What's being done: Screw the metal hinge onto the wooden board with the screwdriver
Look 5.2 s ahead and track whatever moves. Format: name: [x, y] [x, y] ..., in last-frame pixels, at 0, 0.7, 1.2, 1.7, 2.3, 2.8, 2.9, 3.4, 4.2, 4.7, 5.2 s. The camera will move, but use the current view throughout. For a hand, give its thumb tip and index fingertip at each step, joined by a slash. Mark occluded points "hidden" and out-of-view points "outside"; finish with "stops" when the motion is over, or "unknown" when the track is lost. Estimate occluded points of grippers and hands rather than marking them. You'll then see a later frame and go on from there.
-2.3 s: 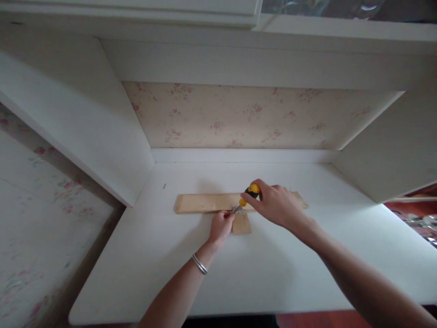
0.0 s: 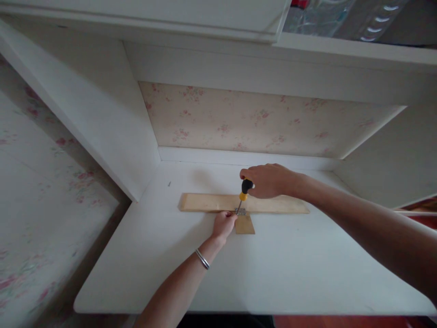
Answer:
right hand: [245, 189]/[243, 180] [245, 188]/[243, 179] [238, 182]/[249, 177] [243, 189]/[239, 179] [241, 184]/[248, 180] [242, 184]/[246, 180] [244, 188]/[239, 181] [238, 190]/[241, 178] [239, 186]/[247, 184] [240, 191]/[237, 182] [241, 187]/[243, 184]

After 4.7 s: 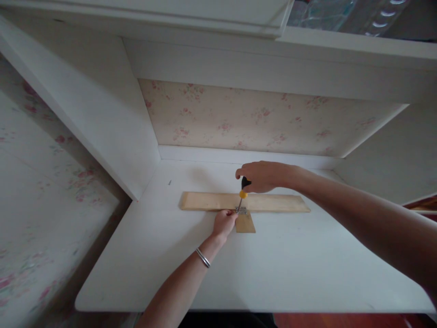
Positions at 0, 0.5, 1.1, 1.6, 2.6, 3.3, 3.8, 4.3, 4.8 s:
right hand: [242, 190]/[239, 181] [243, 186]/[244, 183] [240, 181]/[248, 177] [242, 185]/[239, 175] [244, 186]/[239, 177] [245, 185]/[241, 180] [242, 183]/[243, 179] [247, 187]/[239, 184] [242, 185]/[245, 182]

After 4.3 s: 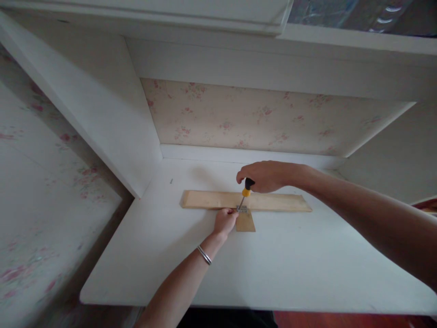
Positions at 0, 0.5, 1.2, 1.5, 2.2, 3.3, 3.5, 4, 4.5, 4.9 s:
right hand: [247, 186]/[239, 183] [242, 184]/[245, 180] [243, 180]/[246, 179] [240, 188]/[244, 178] [251, 194]/[236, 179] [244, 184]/[249, 182] [250, 188]/[242, 183] [241, 189]/[241, 180] stops

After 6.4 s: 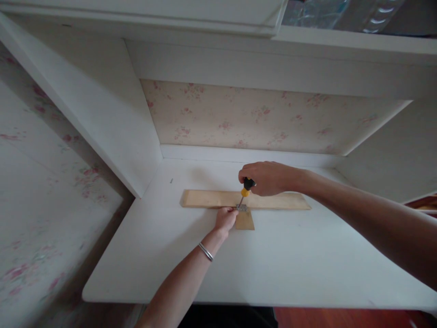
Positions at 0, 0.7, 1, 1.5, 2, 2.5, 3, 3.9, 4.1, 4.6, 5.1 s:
yellow and black screwdriver: [247, 190] [247, 189] [248, 189] [265, 189] [314, 220] [306, 234] [297, 236] [293, 237] [291, 237] [290, 238] [288, 233]
small metal screw: hidden hidden [238, 208] [237, 209] hidden hidden hidden hidden hidden hidden [178, 181]
left hand: [238, 213]/[238, 218] [238, 213]/[238, 218] [238, 213]/[238, 218] [237, 213]/[238, 218] [238, 213]/[244, 209] [240, 209]/[240, 213] [242, 208]/[237, 211] [239, 211]/[239, 212] [243, 210]/[239, 210] [206, 188]/[206, 189] [176, 184]/[175, 185]
right hand: [250, 188]/[243, 184] [247, 190]/[245, 182] [261, 185]/[248, 185] [281, 188]/[270, 185] [325, 210]/[321, 210] [318, 227]/[314, 225] [308, 230]/[305, 229] [303, 230]/[300, 229] [302, 231]/[299, 229] [301, 233]/[298, 232] [300, 230]/[297, 228]

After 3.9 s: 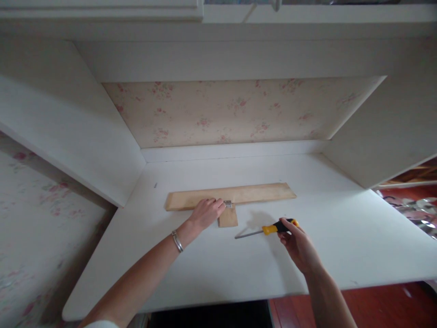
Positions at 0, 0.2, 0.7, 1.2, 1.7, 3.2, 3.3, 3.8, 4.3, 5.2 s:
yellow and black screwdriver: [274, 229] [272, 230] [271, 231] [267, 226] [265, 221] [240, 194] [237, 192] [229, 188] [228, 187] [226, 183]
left hand: [220, 209]/[221, 210] [224, 207]/[221, 208] [186, 190]/[187, 191] [158, 188]/[158, 189] [158, 186]/[156, 188] [223, 207]/[223, 212] stops
right hand: [283, 221]/[281, 220] [282, 222]/[280, 221] [280, 224]/[279, 223] [278, 222]/[277, 219] [276, 214]/[276, 212] [241, 193]/[243, 188] [236, 188]/[243, 188] [226, 190]/[233, 184] [221, 178]/[234, 176] [222, 179]/[231, 171]

